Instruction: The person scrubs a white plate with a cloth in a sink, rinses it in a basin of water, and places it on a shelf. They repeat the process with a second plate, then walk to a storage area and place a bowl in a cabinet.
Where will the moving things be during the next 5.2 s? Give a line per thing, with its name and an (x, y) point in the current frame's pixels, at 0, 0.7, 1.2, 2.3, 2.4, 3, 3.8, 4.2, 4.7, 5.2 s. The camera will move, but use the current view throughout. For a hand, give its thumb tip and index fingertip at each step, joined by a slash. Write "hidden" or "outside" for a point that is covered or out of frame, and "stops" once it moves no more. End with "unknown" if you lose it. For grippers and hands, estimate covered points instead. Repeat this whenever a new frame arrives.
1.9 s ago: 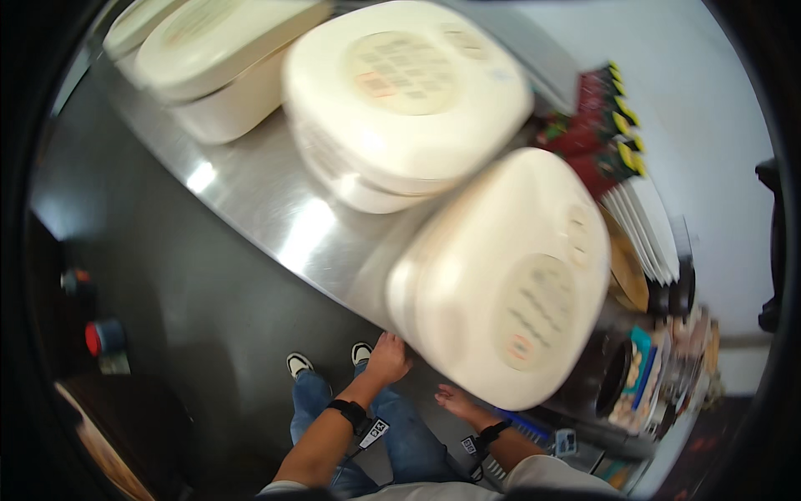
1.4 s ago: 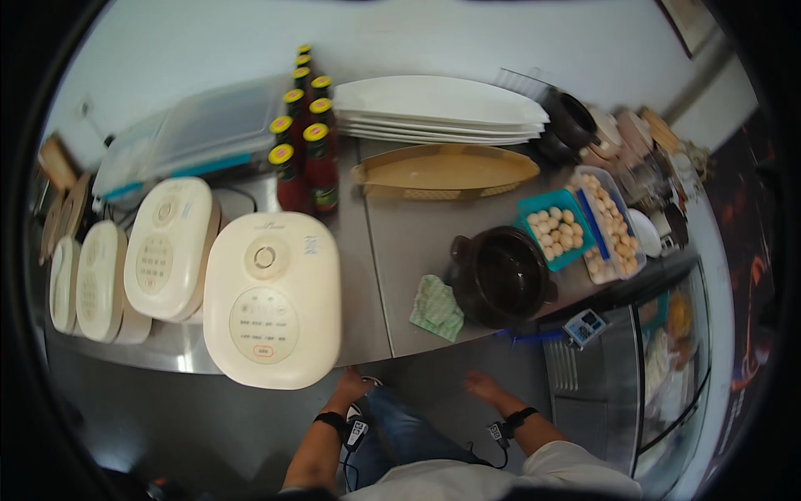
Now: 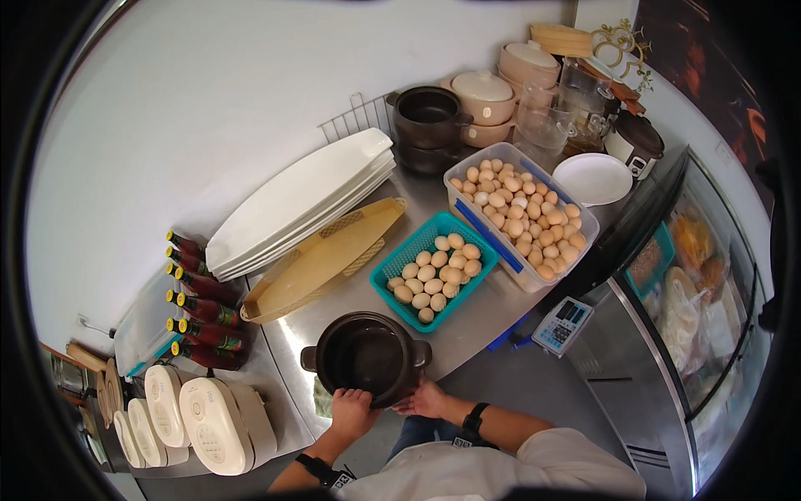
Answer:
dark brown clay pot: (365, 358) (344, 310) (415, 145) (415, 95) (414, 94) (421, 91) stops
left hand: (380, 411)/(369, 403) (378, 354)/(353, 338) (433, 174)/(436, 143) (430, 119)/(432, 102) (429, 119)/(431, 103) (431, 115)/(429, 97) (417, 158)/(414, 107) (422, 345)/(411, 329) (438, 384)/(431, 367) (469, 414)/(474, 402)
right hand: (415, 371)/(395, 386) (410, 299)/(373, 319) (479, 161)/(437, 165) (464, 123)/(470, 128) (461, 124)/(463, 130) (456, 126)/(457, 134) (470, 141)/(461, 156) (436, 192)/(430, 208) (487, 231)/(474, 237) (652, 402)/(646, 399)

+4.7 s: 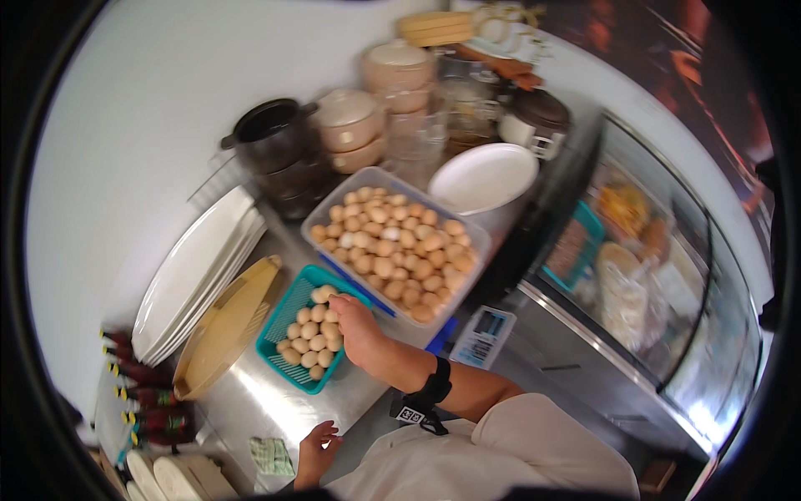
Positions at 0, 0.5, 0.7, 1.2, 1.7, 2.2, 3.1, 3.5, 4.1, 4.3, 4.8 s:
left hand: (341, 440)/(332, 424) (389, 456)/(391, 445) (399, 440)/(402, 428) (537, 463)/(544, 448) (521, 472)/(519, 457) outside outside outside outside outside outside
right hand: (330, 297)/(324, 302) (596, 411)/(591, 407) (623, 442)/(617, 439) (631, 492)/(626, 491) (640, 453)/(633, 455) (571, 382)/(559, 382) (352, 455)/(353, 440) (308, 490)/(306, 474) outside outside outside

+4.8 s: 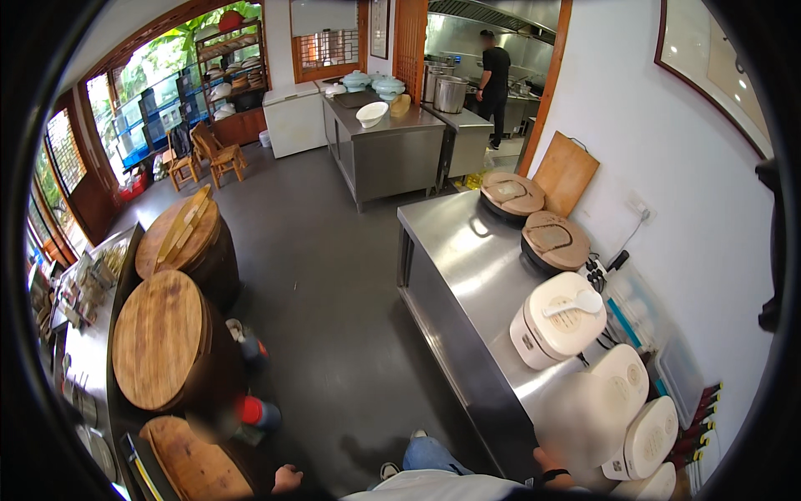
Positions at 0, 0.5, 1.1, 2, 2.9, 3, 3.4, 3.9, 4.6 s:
left hand: (302, 475)/(292, 468) (300, 409)/(292, 408) (278, 303)/(272, 305) (322, 197)/(317, 197) (450, 154)/(450, 155) (458, 156)/(459, 157) (443, 155)/(440, 155) (489, 156)/(487, 157) (561, 166)/(563, 169)
right hand: (535, 448)/(537, 449) (444, 307)/(452, 310) (432, 279)/(438, 281) (439, 245)/(434, 252) (481, 182)/(479, 187) (483, 185)/(482, 190) (494, 194)/(491, 199) (511, 194)/(509, 200) (577, 203)/(574, 201)

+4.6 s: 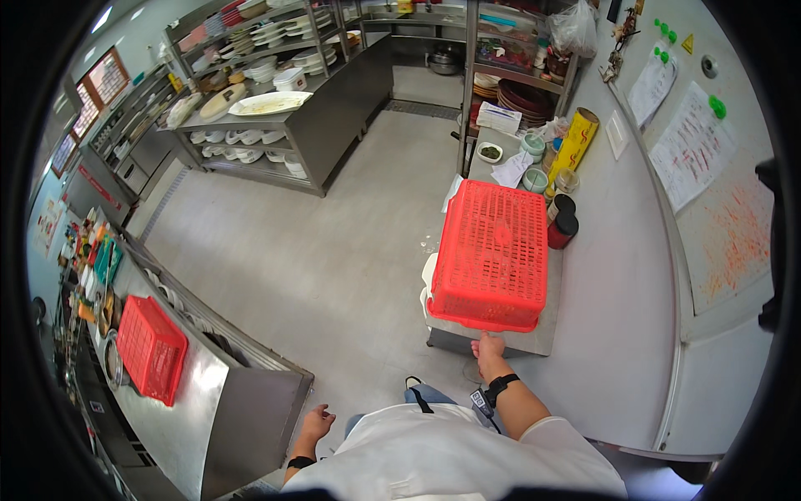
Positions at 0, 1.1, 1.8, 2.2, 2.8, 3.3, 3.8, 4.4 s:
red plastic basket: (492, 254) (501, 233) (477, 189) (434, 186) (332, 239) (328, 278) (317, 299) (283, 309)
triangular flatbread piece: hidden hidden (498, 298) (498, 298) (498, 298) (498, 298) (498, 298) (477, 298)
left hand: (333, 417)/(325, 406) (300, 362)/(299, 354) (301, 377)/(297, 369) (298, 370)/(295, 359) (304, 290)/(296, 262) (295, 299)/(294, 292) (272, 310)/(270, 298) (245, 328)/(240, 314)
right hand: (483, 330)/(477, 339) (506, 300)/(505, 300) (467, 222)/(464, 218) (412, 213)/(408, 210) (328, 253)/(324, 255) (310, 274)/(311, 282) (476, 302)/(502, 307) (472, 310)/(498, 310)

